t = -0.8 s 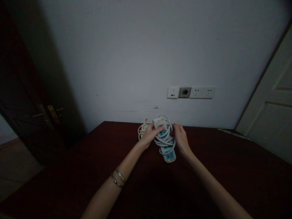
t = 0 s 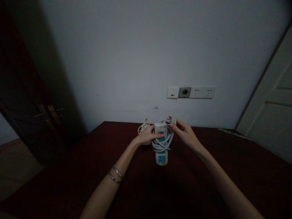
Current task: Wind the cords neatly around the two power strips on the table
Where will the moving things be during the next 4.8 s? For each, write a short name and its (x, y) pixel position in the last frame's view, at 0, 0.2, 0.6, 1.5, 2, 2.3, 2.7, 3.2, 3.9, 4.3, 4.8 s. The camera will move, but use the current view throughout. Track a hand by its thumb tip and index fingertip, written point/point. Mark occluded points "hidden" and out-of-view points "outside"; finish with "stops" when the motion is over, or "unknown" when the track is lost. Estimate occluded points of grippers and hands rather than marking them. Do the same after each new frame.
white power strip with blue sockets and grey cord: (161, 144) (161, 144) (162, 148) (161, 147) (160, 149) (160, 150) (160, 150) (162, 152) (159, 148) stops
left hand: (164, 136)/(165, 129) (164, 136)/(165, 130) (166, 138)/(167, 134) (163, 136)/(161, 127) (161, 126)/(160, 126) (159, 126)/(160, 128) (158, 124)/(159, 128) (162, 126)/(163, 129) (156, 124)/(157, 126) stops
right hand: (170, 125)/(167, 118) (170, 126)/(166, 121) (171, 123)/(166, 119) (169, 127)/(166, 125) (170, 131)/(166, 126) (168, 132)/(163, 128) (167, 129)/(163, 125) (170, 132)/(164, 129) (166, 129)/(165, 127) (166, 129)/(164, 125) (163, 129)/(164, 124)

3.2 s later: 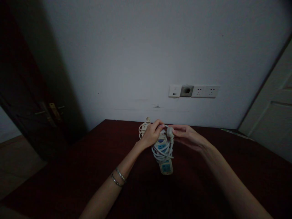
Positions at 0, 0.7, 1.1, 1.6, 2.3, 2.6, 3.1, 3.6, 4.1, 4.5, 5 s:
white power strip with blue sockets and grey cord: (163, 151) (161, 147) (161, 148) (162, 147) (165, 148) (169, 150) (173, 146) (174, 146) (174, 144) stops
left hand: (164, 125)/(165, 128) (158, 123)/(159, 125) (159, 123)/(161, 125) (160, 122)/(161, 125) (168, 130)/(165, 128) (169, 131)/(165, 129) (169, 133)/(164, 130) (169, 137)/(164, 133) (170, 135)/(164, 132) (169, 132)/(164, 131) (168, 132)/(162, 132)
right hand: (172, 132)/(166, 128) (168, 128)/(166, 126) (168, 128)/(166, 124) (165, 128)/(166, 123) (167, 132)/(169, 129) (167, 133)/(170, 129) (168, 130)/(167, 129) (166, 134)/(167, 132) (167, 131)/(167, 131) stops

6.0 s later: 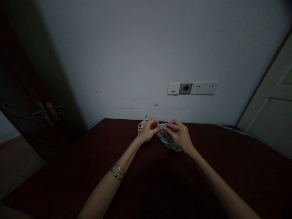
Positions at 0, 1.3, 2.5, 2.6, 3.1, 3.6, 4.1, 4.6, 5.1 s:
white power strip with blue sockets and grey cord: (169, 139) (169, 147) (161, 147) (160, 147) (157, 146) (159, 142) (157, 131) (165, 135) (167, 136)
left hand: (162, 128)/(158, 127) (159, 120)/(156, 120) (163, 126)/(165, 128) (163, 126)/(165, 129) (160, 123)/(163, 129) (156, 119)/(160, 125) (145, 115)/(148, 119) (151, 136)/(140, 127) unknown
right hand: (164, 128)/(162, 126) (162, 128)/(165, 122) (176, 120)/(176, 127) (175, 122)/(175, 131) (176, 123)/(173, 126) (172, 120)/(166, 121) (157, 139)/(157, 130) (166, 135)/(166, 134) (168, 137)/(169, 138)

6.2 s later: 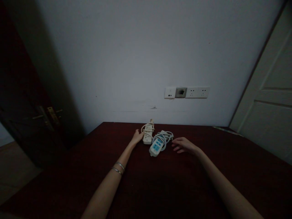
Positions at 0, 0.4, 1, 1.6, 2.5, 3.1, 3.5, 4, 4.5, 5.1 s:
white power strip with blue sockets and grey cord: (160, 143) (160, 143) (160, 143) (160, 143) (160, 143) (159, 143) (159, 142) (161, 131) (161, 132) (157, 139)
left hand: (143, 133)/(140, 130) (137, 138)/(133, 136) (136, 139)/(133, 136) (136, 139)/(133, 136) (153, 139)/(150, 140) (156, 146)/(152, 153) (158, 148)/(153, 153) (160, 144)/(158, 143) (163, 146)/(162, 144) (153, 127)/(149, 120)
right hand: (172, 141)/(173, 143) (184, 142)/(183, 140) (185, 143)/(185, 140) (185, 144)/(184, 141) (167, 139)/(168, 142) (165, 138)/(164, 141) (163, 139)/(164, 141) (163, 131)/(168, 126) (162, 134)/(163, 127) (158, 139)/(157, 133)

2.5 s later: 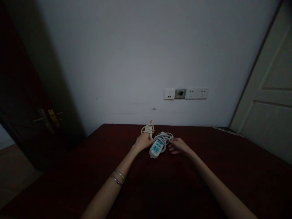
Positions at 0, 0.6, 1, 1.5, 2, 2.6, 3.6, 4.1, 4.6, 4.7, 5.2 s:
white power strip with blue sockets and grey cord: (159, 144) (159, 144) (159, 144) (161, 133) (161, 134) (157, 141) (159, 143) (159, 143) stops
left hand: (153, 141)/(151, 141) (156, 148)/(152, 155) (158, 150)/(153, 155) (160, 146)/(158, 145) (163, 148)/(162, 146) (153, 129)/(149, 122) (162, 137)/(153, 123) (162, 138)/(155, 124) (161, 138)/(160, 129) (161, 138)/(163, 131) (164, 135)/(163, 134)
right hand: (167, 141)/(168, 143) (165, 140)/(165, 143) (163, 141)/(164, 143) (163, 133)/(167, 128) (162, 136)/(163, 128) (157, 141)/(157, 134) (168, 128)/(170, 122) (170, 130)/(170, 120) (171, 131)/(170, 122) (171, 130)/(170, 122) (170, 131)/(169, 125)

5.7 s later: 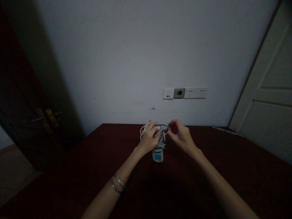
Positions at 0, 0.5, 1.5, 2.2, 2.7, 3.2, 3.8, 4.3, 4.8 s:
white power strip with blue sockets and grey cord: (158, 144) (158, 144) (157, 144) (157, 144) (163, 144) (161, 144) (154, 137) (156, 132) (161, 147)
left hand: (161, 134)/(159, 136) (161, 134)/(160, 136) (162, 136)/(159, 137) (159, 134)/(159, 133) (161, 132)/(159, 133) (158, 129)/(155, 130) (147, 123)/(146, 121) (143, 122)/(143, 121) (124, 99)/(126, 99)
right hand: (169, 129)/(169, 126) (169, 128)/(172, 125) (171, 128)/(174, 122) (170, 128)/(170, 121) (171, 127)/(175, 123) (170, 126)/(176, 126) (163, 131)/(166, 128) (161, 137)/(158, 132) (172, 145)/(163, 133)

